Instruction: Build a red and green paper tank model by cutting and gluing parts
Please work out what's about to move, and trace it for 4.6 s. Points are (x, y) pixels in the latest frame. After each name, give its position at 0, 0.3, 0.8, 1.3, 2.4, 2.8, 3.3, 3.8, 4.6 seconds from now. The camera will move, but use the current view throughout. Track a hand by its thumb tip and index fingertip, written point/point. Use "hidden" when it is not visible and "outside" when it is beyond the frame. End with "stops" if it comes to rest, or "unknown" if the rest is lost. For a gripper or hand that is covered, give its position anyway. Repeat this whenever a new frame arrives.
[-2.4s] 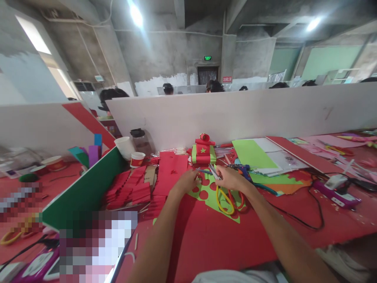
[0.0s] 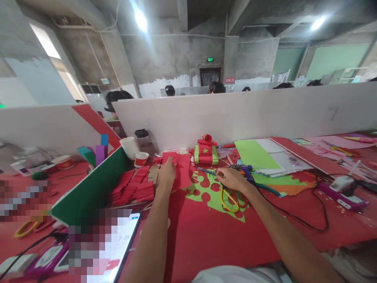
red paper rectangle: (170, 160) (171, 162) (195, 186) (202, 201) stops
blue pen: (207, 171) (207, 171) (207, 171) (207, 171) (207, 171) (208, 173) (219, 164) (218, 166) (217, 171)
left hand: (174, 165)/(172, 159) (169, 167)/(171, 154) (198, 165)/(197, 169) (194, 181)/(194, 184) (197, 175)/(198, 173) (191, 171)/(196, 170) (213, 173)/(214, 177) (214, 174)/(217, 172) (203, 192)/(203, 182)
right hand: (218, 178)/(219, 178) (218, 178)/(218, 179) (212, 176)/(210, 170) (215, 189)/(211, 187) (208, 183)/(207, 185) (209, 179)/(209, 177) (212, 163)/(208, 165) (211, 167)/(207, 166) (211, 172)/(208, 171)

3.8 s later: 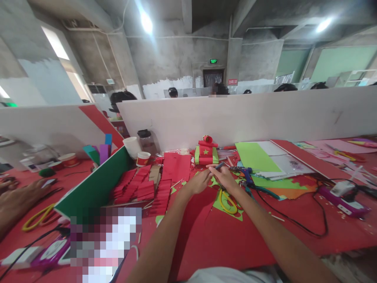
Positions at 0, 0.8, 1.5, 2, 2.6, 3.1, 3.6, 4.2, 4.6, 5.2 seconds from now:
red paper rectangle: (203, 203) (203, 200) (209, 197) (207, 199) stops
blue pen: (217, 167) (216, 173) (213, 177) (211, 182) (206, 177) stops
left hand: (213, 175)/(217, 173) (202, 193)/(202, 183) unknown
right hand: (210, 169)/(207, 168) (211, 174)/(208, 172) (209, 181)/(208, 177) (209, 185)/(207, 181) (201, 180)/(201, 184) stops

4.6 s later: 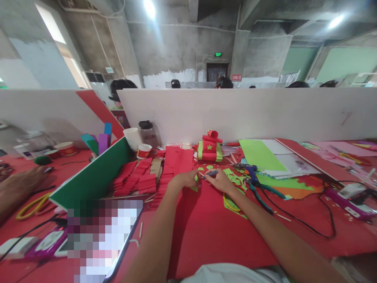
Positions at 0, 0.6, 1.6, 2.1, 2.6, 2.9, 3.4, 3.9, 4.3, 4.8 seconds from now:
blue pen: (211, 173) (211, 174) (212, 174) (212, 174) (212, 175) (213, 174) (211, 174) (214, 174) (219, 167) (218, 165)
left hand: (200, 187)/(199, 180) (200, 188)/(199, 180) (199, 188)/(199, 180) (199, 188)/(199, 180) (199, 188)/(199, 180) (199, 188)/(199, 180) (199, 188)/(199, 180) (199, 187)/(199, 180) (197, 182)/(199, 177) (207, 173)/(208, 168)
right hand: (207, 177)/(205, 179) (206, 178)/(206, 180) (208, 178)/(207, 181) (207, 178)/(206, 180) (206, 179)/(205, 181) (208, 179)/(207, 182) (207, 178)/(206, 179) (208, 179)/(207, 182) (212, 168)/(211, 169) (217, 164)/(216, 167)

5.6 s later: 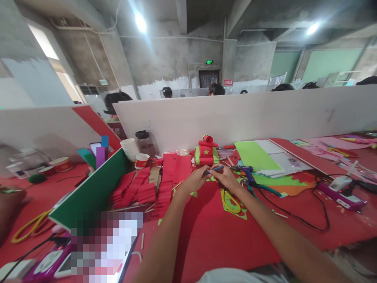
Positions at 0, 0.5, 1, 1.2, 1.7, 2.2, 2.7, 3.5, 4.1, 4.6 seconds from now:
yellow-handled scissors: (232, 203) (232, 203) (232, 203) (232, 203) (232, 203) (232, 203) (232, 203) (228, 190) (219, 182) (221, 180)
red paper rectangle: (210, 199) (210, 199) (209, 199) (210, 197) (217, 183) (221, 169) (210, 155) (197, 148) (188, 147) (197, 146)
blue pen: (215, 169) (206, 166) hidden hidden hidden hidden hidden hidden (180, 184) (180, 184)
left hand: (211, 175)/(211, 176) (200, 169)/(201, 172) (190, 176)/(190, 179) (196, 173)/(196, 177) (207, 166)/(207, 170) (209, 170)/(203, 175) (202, 162)/(197, 168) (197, 160)/(194, 160) (190, 158)/(189, 161) (197, 158)/(194, 160)
right hand: (210, 172)/(211, 170) (209, 180)/(209, 176) (211, 185)/(206, 181) (212, 181)/(207, 177) (217, 171)/(217, 163) (225, 165)/(224, 164) (225, 182)/(226, 179) (228, 189)/(226, 181) (212, 184)/(213, 176) (212, 178)/(210, 179)

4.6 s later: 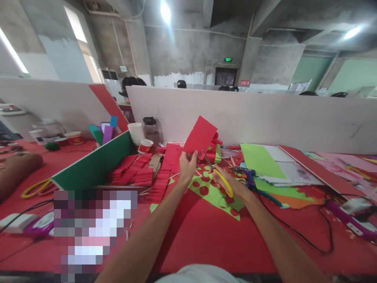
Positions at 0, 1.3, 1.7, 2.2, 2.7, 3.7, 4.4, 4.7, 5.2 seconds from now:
red paper rectangle: (200, 137) (204, 138) (203, 137) (204, 137) (203, 139) (207, 149) (211, 150) stops
left hand: (198, 151)/(195, 153) (201, 152)/(199, 154) (201, 151)/(199, 153) (200, 150)/(198, 153) (206, 154)/(204, 157) (204, 151)/(203, 144) stops

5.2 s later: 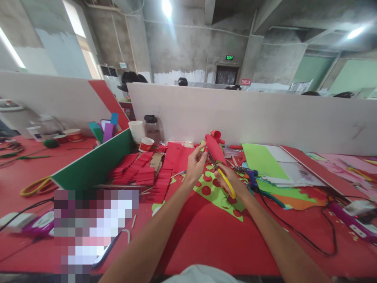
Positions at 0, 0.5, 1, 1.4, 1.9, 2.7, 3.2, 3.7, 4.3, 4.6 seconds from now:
red paper rectangle: (214, 149) (213, 149) (210, 150) (205, 146) stops
left hand: (208, 152)/(208, 143) (209, 151)/(207, 143) (210, 151)/(203, 146) (211, 152)/(206, 155) (209, 151)/(205, 157) (212, 154)/(212, 162) (212, 154)/(212, 164) (212, 153)/(213, 163) (212, 154)/(212, 164) (210, 154)/(208, 161)
right hand: (213, 173)/(212, 172) (213, 173)/(212, 171) (213, 172)/(213, 173) (213, 173)/(211, 170) (214, 172)/(213, 171) (221, 170)/(213, 174) (218, 171)/(212, 171) stops

